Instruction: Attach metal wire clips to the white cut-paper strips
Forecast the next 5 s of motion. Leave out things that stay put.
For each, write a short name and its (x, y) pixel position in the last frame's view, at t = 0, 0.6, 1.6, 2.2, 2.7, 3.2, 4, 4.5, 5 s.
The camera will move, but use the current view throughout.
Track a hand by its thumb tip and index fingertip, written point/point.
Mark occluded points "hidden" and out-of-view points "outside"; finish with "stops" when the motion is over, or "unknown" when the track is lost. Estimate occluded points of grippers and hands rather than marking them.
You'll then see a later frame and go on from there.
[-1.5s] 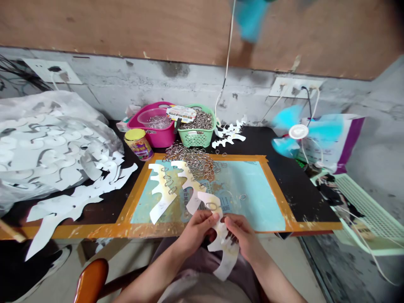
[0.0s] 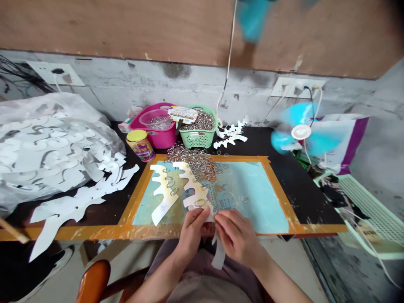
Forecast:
white cut-paper strip with metal clips: (213, 224) (215, 227) (226, 224) (223, 226) (225, 239) (224, 227) (222, 237) (218, 225) (213, 217)
left hand: (212, 208)/(205, 222) (209, 223)/(213, 222) (219, 207)/(221, 216) (227, 214)/(211, 223) (222, 219)/(216, 236) (211, 207)/(215, 219) (224, 229)/(213, 243) (212, 208)/(209, 210) (215, 209)/(214, 206)
right hand: (221, 227)/(212, 221) (221, 216)/(224, 230) (234, 213)/(235, 226) (226, 211)/(233, 224) (228, 215)/(234, 229) (226, 213)/(233, 225) (233, 208)/(220, 217) (217, 210)/(217, 201) (216, 207)/(213, 207)

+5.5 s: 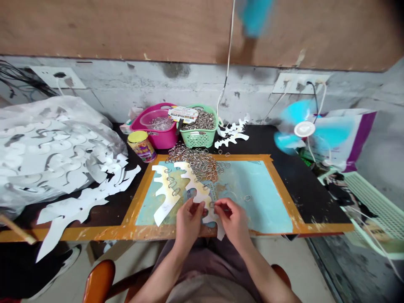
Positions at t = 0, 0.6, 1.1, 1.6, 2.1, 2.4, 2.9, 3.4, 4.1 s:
white cut-paper strip with metal clips: (211, 215) (211, 213) (224, 222) (246, 212) stops
left hand: (207, 203)/(203, 207) (206, 202)/(200, 200) (220, 231)/(220, 208) (221, 218)/(225, 211) (215, 224)/(225, 217) (220, 219)/(222, 224) (220, 220)/(223, 226) (219, 221)/(222, 227) (219, 223)/(226, 225)
right hand: (216, 206)/(214, 207) (216, 204)/(214, 205) (233, 213)/(231, 220) (229, 218)/(224, 218) (227, 222)/(223, 225) (229, 222)/(222, 221) (232, 226)/(226, 228) (228, 222)/(227, 225) (238, 229)/(225, 221)

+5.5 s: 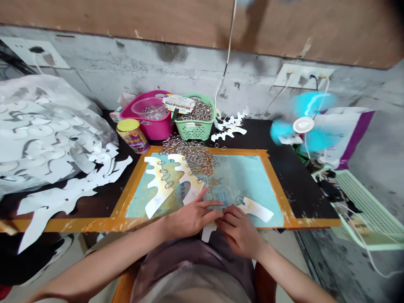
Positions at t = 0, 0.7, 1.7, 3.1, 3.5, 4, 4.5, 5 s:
white cut-paper strip with metal clips: (237, 210) (236, 208) (236, 210) (219, 221) (215, 220) (220, 235) (213, 236) (209, 236)
left hand: (210, 214)/(220, 215) (210, 223)/(215, 220) (209, 220)/(213, 209) (215, 213)/(210, 215) (219, 217)/(211, 230) (221, 224)/(211, 232) (225, 210)/(220, 214) (222, 204)/(210, 215)
right hand: (224, 232)/(211, 222) (222, 223)/(215, 224) (219, 217)/(219, 219) (224, 215)/(222, 216) (223, 220)/(230, 229) (226, 217)/(223, 212) (230, 212)/(222, 209) (222, 204)/(221, 205)

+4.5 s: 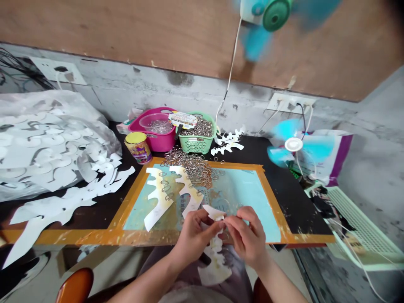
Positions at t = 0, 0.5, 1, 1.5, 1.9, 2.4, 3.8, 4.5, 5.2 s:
white cut-paper strip with metal clips: (215, 248) (210, 248) (204, 249) (200, 250) (199, 249) (202, 254) (194, 255) (195, 262) (199, 257)
left hand: (226, 221)/(221, 226) (223, 216)/(211, 227) (222, 220)/(215, 223) (221, 225)/(209, 232) (218, 221)/(211, 234) (221, 231)/(221, 245) (212, 237)/(214, 249) (210, 241)/(216, 251) (209, 232)/(213, 248)
right hand: (231, 224)/(224, 220) (223, 216)/(222, 216) (223, 223)/(214, 221) (222, 214)/(224, 218) (222, 214)/(228, 204) (222, 223)/(223, 239) (223, 238)/(211, 243) (230, 216)/(215, 246) (217, 218)/(213, 242)

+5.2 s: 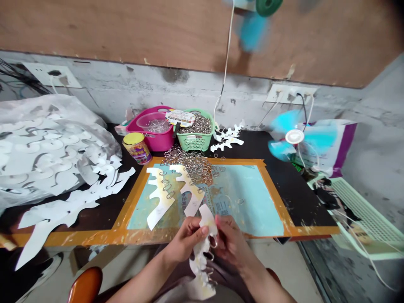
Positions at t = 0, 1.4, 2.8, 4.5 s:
white cut-paper strip with metal clips: (201, 252) (116, 227) (98, 170) hidden
long wooden stick: hidden outside outside (110, 93)
left hand: (210, 228)/(215, 243) (104, 197)/(118, 212) (85, 156)/(97, 153) unknown
right hand: (218, 214)/(215, 237) (155, 170)/(160, 175) (116, 132)/(120, 130) (110, 82)/(118, 90)

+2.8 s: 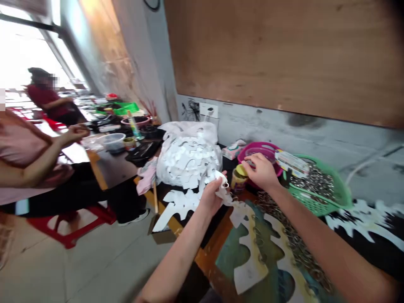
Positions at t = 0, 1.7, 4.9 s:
white cut-paper strip with metal clips: (223, 192) hidden (250, 263)
long wooden stick: (156, 198) (329, 163) hidden
right hand: (242, 162)/(242, 159) (334, 152)/(331, 158) unknown

